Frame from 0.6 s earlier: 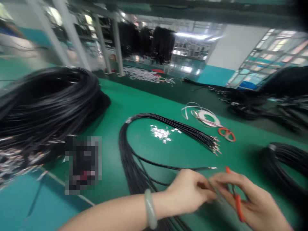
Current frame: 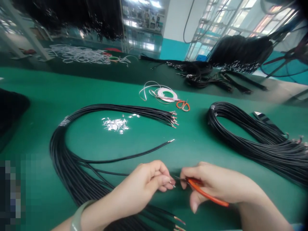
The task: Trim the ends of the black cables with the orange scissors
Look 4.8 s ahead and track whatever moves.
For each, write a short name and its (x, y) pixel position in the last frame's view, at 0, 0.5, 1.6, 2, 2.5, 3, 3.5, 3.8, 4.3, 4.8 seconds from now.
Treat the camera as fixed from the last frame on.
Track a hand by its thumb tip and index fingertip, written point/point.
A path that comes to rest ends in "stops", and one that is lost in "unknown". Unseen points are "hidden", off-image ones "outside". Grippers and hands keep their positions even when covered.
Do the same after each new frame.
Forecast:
orange-handled scissors: (198, 187) (204, 192) (194, 207) (195, 206) (188, 159) (187, 151) (186, 143) (189, 145) (189, 167) (183, 166)
tied bundle of black cables: (59, 148) (63, 146) (66, 147) (68, 146) (55, 147) (55, 147) (55, 147) (53, 148) (51, 145) (56, 144)
left hand: (171, 177)/(171, 182) (171, 182)/(172, 190) (174, 191)/(172, 200) (177, 188)/(173, 197) (121, 124)/(119, 125) (111, 125)/(114, 123) (145, 144)/(149, 142) (171, 148)/(174, 146) (176, 151)/(176, 149) (176, 152)/(177, 151)
right hand: (188, 213)/(185, 193) (192, 211)/(191, 204) (184, 219)/(190, 205) (184, 209)/(192, 203) (177, 164)/(178, 153) (177, 150)/(179, 142) (180, 141)/(179, 138) (178, 142)/(179, 137) (176, 163)/(178, 161) (168, 165)/(172, 158)

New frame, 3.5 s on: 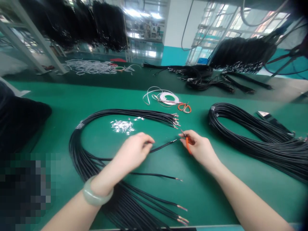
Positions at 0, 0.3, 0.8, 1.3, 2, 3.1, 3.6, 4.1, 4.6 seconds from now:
orange-handled scissors: (187, 141) (190, 142) (188, 160) (184, 161) (187, 159) (200, 150) (200, 151) (195, 148) (133, 127)
tied bundle of black cables: (76, 144) (76, 145) (75, 142) (78, 141) (78, 142) (76, 142) (75, 142) (63, 148) (61, 151)
left hand: (149, 142)/(153, 141) (173, 145)/(176, 144) (177, 146)/(177, 145) (176, 148)/(177, 147) (177, 147)/(178, 151) (180, 149)/(177, 151) (182, 154)/(181, 164) (172, 144)/(171, 149) (178, 167)/(178, 166)
right hand: (181, 140)/(181, 137) (179, 140)/(181, 136) (176, 157)/(179, 155) (170, 160)/(174, 154) (174, 163)/(177, 158) (181, 146)/(188, 139) (183, 151)/(187, 149) (185, 146)/(181, 147) (129, 130)/(127, 125)

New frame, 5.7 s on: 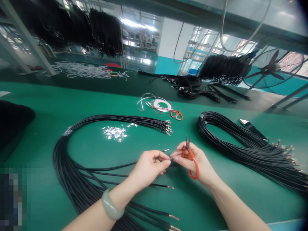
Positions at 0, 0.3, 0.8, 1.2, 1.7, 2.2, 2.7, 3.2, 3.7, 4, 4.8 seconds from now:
orange-handled scissors: (191, 158) (189, 159) (193, 164) (190, 164) (188, 170) (190, 185) (194, 183) (193, 185) (190, 187) (189, 188) (194, 177)
tied bundle of black cables: (61, 153) (60, 154) (60, 155) (62, 153) (62, 153) (64, 153) (70, 148) (70, 148) (70, 149) (70, 149) (65, 153)
left hand: (173, 162)/(170, 162) (174, 162)/(172, 165) (175, 165)/(172, 170) (176, 166)/(172, 173) (173, 157)/(171, 161) (175, 169)/(173, 173) (176, 165)/(173, 170) (178, 168)/(174, 174) (178, 173)/(175, 178) (179, 174)/(175, 178) (162, 150)/(160, 154)
right hand: (174, 159)/(178, 150) (173, 159)/(178, 152) (181, 166)/(180, 165) (176, 165)/(177, 158) (176, 165)/(177, 164) (178, 182)/(175, 181) (183, 185)/(191, 186) (182, 184)/(190, 187) (182, 180)/(187, 189) (182, 180)/(188, 186) (179, 179)/(179, 173)

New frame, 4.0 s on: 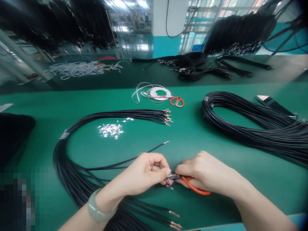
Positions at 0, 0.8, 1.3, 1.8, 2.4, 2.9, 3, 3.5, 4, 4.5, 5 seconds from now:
orange-handled scissors: (190, 183) (193, 173) (189, 145) (181, 147) (192, 153) (176, 167) (175, 168) (174, 166) (184, 155) (188, 158) (188, 161)
tied bundle of black cables: (60, 155) (58, 158) (58, 158) (52, 161) (50, 162) (49, 162) (49, 161) (50, 161) (47, 162) (45, 164) (49, 163)
left hand: (174, 172)/(171, 176) (154, 146)/(154, 149) (110, 131)/(112, 132) (159, 149)/(161, 152) (171, 177)/(170, 181) (165, 152)/(166, 151) (165, 153)/(165, 152) (163, 153)/(165, 155) (167, 153)/(166, 154) (168, 157)/(166, 158) (169, 169)/(169, 177)
right hand: (182, 174)/(188, 181) (176, 176)/(177, 169) (179, 141)/(181, 138) (169, 145)/(173, 141) (179, 144)/(180, 143) (162, 166)/(166, 160) (161, 167)/(164, 160) (160, 167)/(165, 162) (166, 156)/(174, 147) (169, 154)/(176, 147) (172, 159)/(178, 154)

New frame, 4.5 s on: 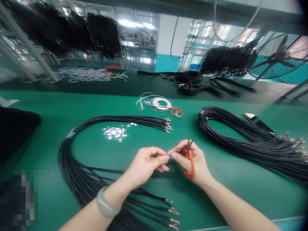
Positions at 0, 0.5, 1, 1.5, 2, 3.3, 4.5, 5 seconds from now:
orange-handled scissors: (189, 159) (189, 162) (139, 140) (165, 140) (178, 155) (180, 155) (179, 167) (180, 166)
tied bundle of black cables: (65, 155) (65, 156) (53, 162) (50, 163) (55, 160) (50, 161) (56, 157) (58, 156)
left hand: (171, 158)/(169, 159) (172, 170)/(171, 178) (166, 173)/(168, 170) (164, 159)/(164, 159) (164, 154)/(163, 156) (167, 155)/(163, 153) (158, 147)/(160, 148) (159, 149)/(161, 150)
right hand: (172, 155)/(178, 150) (174, 160)/(180, 155) (135, 141)/(137, 135) (154, 135)/(158, 130) (164, 152)/(170, 145) (166, 152)/(170, 142) (169, 165)/(166, 169) (169, 161)/(166, 168)

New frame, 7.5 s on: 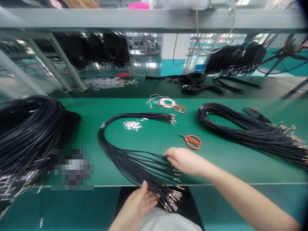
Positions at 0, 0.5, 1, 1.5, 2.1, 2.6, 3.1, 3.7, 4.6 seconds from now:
tied bundle of black cables: (106, 145) (101, 143) (98, 141) (94, 142) (99, 130) (123, 107) (186, 105) (255, 81) (228, 100)
left hand: (147, 181)/(158, 187) (152, 183)/(152, 172) (129, 161)/(131, 156) (124, 153)/(123, 151) unknown
right hand: (169, 158)/(163, 158) (159, 131)/(155, 131) (154, 117)/(154, 115) (139, 121)/(142, 123) (139, 156)/(139, 151) (187, 162)/(184, 140) (253, 139)/(244, 126) outside (266, 100)/(270, 97)

